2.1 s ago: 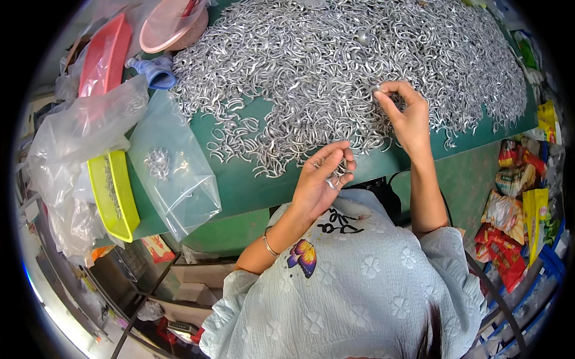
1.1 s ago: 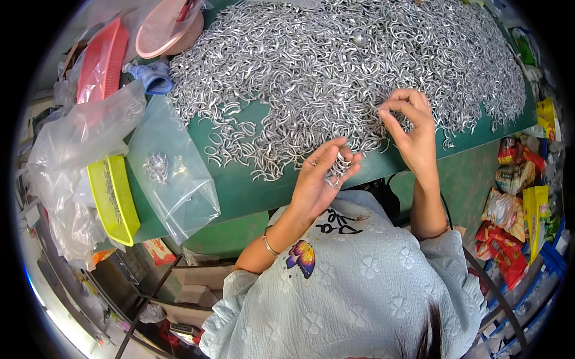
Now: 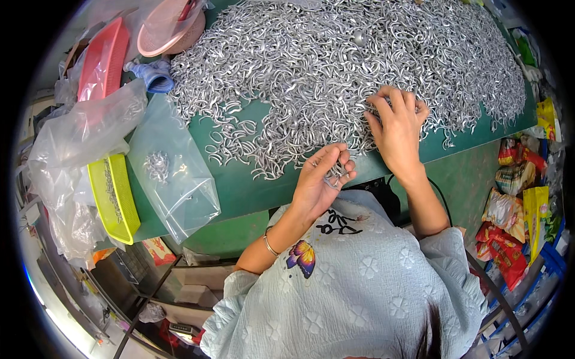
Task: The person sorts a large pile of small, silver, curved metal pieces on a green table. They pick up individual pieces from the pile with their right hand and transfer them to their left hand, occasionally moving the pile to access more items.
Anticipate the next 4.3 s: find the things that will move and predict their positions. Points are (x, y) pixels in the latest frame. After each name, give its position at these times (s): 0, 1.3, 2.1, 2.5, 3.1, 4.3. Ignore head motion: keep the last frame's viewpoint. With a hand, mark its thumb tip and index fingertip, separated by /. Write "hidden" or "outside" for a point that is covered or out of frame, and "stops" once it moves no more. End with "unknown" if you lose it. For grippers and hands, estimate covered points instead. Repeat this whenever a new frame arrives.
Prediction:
handful of curved silver metal pieces: (335, 173) (335, 174) (339, 175) (337, 167) (333, 167) (336, 161)
left hand: (333, 150)/(344, 147) (333, 150)/(345, 148) (338, 154)/(350, 150) (335, 150)/(344, 136) (324, 147)/(342, 136) (331, 144)/(339, 134)
right hand: (372, 113)/(373, 107) (393, 100)/(389, 89) (371, 109)/(373, 106) (356, 137)/(356, 129) (359, 99)/(355, 97) (347, 146)/(349, 142)

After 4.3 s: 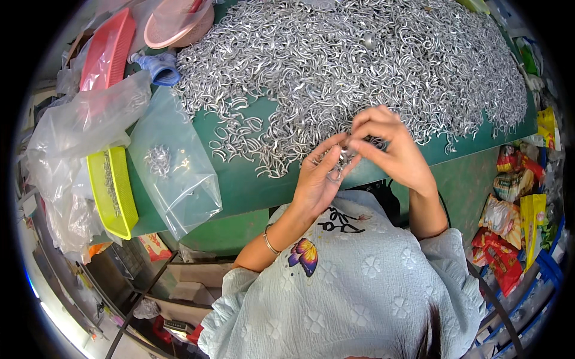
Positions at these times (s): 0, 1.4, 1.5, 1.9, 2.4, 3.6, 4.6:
handful of curved silver metal pieces: (341, 162) (336, 160) (336, 160) (336, 162) (337, 162) (329, 164) (209, 215)
single curved silver metal piece: hidden (356, 78) (356, 80) (365, 80) (366, 99) hidden hidden
left hand: (337, 144)/(345, 134) (330, 153)/(338, 133) (331, 155)/(337, 133) (332, 156)/(339, 133) (333, 157)/(338, 133) (325, 148)/(332, 136) (190, 208)/(195, 197)
right hand: (354, 146)/(356, 142) (358, 80)/(360, 73) (359, 83)/(360, 77) (365, 90)/(366, 84) (369, 107)/(368, 99) (367, 83)/(369, 77) (349, 110)/(349, 104)

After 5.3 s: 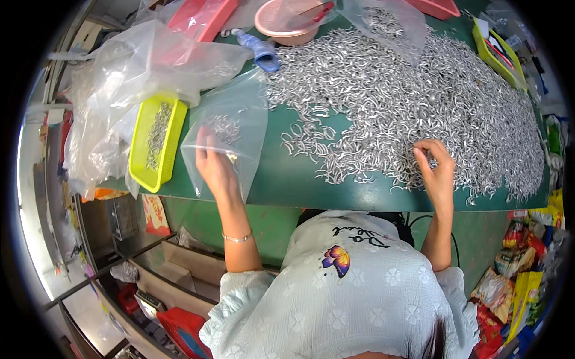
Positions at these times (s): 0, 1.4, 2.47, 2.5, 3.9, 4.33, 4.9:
left hand: (209, 137)/(204, 128) (334, 143)/(335, 127) (329, 184)/(334, 168) (328, 183)/(333, 167) (342, 194)/(360, 198) (347, 194)/(360, 206) (336, 191)/(354, 193)
right hand: (417, 152)/(418, 147) (350, 169)/(343, 144) (368, 158)/(370, 146) (365, 148)/(368, 140) (358, 154)/(362, 151) (359, 153)/(362, 149) (342, 163)/(348, 161)

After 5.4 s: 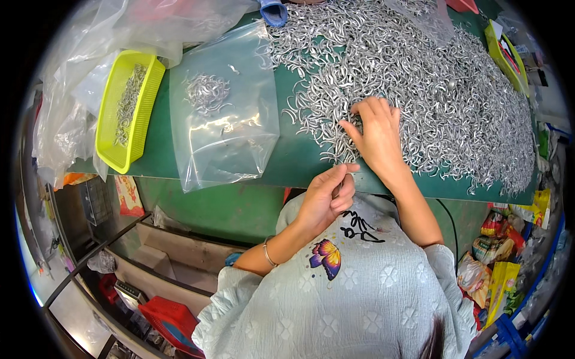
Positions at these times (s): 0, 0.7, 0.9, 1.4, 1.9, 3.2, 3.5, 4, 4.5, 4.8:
small bunch of curved silver metal pieces: hidden (334, 187) (336, 187) (334, 186) (335, 187) (339, 183) (340, 190) (327, 175) (329, 174) (334, 175)
left hand: (339, 166)/(359, 168) (338, 166)/(353, 158) (341, 166)/(356, 158) (339, 166)/(353, 158) (340, 168)/(354, 159) (340, 159)/(354, 148) (340, 168)/(358, 165) (322, 151)/(335, 135) (330, 157)/(334, 139) (334, 158)/(342, 138)
right hand: (350, 120)/(357, 117) (352, 134)/(358, 128) (354, 109)/(355, 102) (381, 121)/(383, 117) (381, 127)/(383, 122) (370, 147)/(374, 143) (348, 90)/(349, 87) (348, 140)/(349, 134) (349, 94)/(353, 93) (336, 90)/(341, 88)

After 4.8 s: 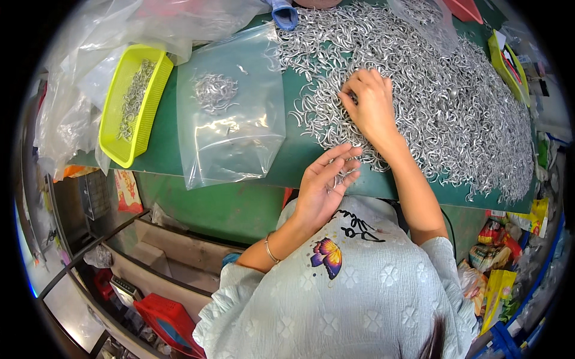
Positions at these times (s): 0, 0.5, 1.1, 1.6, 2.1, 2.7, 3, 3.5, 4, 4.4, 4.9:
small bunch of curved silver metal pieces: (337, 178) (334, 163) (335, 158) (330, 156) (333, 163) (339, 163) (340, 158) (336, 156) (340, 170) (334, 172) (335, 168)
left hand: (338, 161)/(346, 142) (330, 143)/(339, 127) (330, 140)/(339, 124) (322, 138)/(333, 125) (329, 146)/(336, 131) (335, 148)/(342, 136) (333, 143)/(343, 131) (328, 139)/(338, 129) (340, 147)/(348, 141) (338, 149)/(349, 143) (332, 149)/(342, 135)
right hand: (342, 95)/(346, 93) (355, 140)/(357, 139) (355, 131)/(357, 130) (346, 121)/(350, 119) (347, 94)/(348, 94) (360, 100)/(362, 100) (350, 141)/(357, 137) (348, 126)/(351, 123) (339, 95)/(339, 93) (358, 102)/(357, 96) (351, 104)/(355, 98)

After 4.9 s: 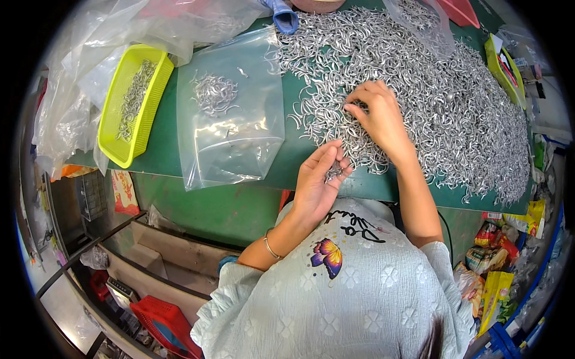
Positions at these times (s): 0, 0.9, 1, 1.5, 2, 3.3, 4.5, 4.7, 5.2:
small bunch of curved silver metal pieces: (333, 171) (329, 171) (332, 170) (328, 172) (328, 176) (328, 175) (339, 167) (338, 166) (330, 150)
left hand: (330, 152)/(340, 138) (324, 155)/(334, 142) (329, 155)/(337, 142) (327, 151)/(338, 145) (327, 149)/(342, 153) (327, 153)/(341, 147) (337, 149)/(345, 140) (338, 150)/(345, 135) (323, 127)/(333, 120)
right hand: (349, 108)/(353, 102) (328, 111)/(333, 107) (328, 111)/(331, 107) (323, 125)/(319, 106) (366, 116)/(366, 112) (362, 113)/(363, 103) (345, 88)/(349, 81) (346, 87)/(347, 84) (343, 99)/(344, 96)

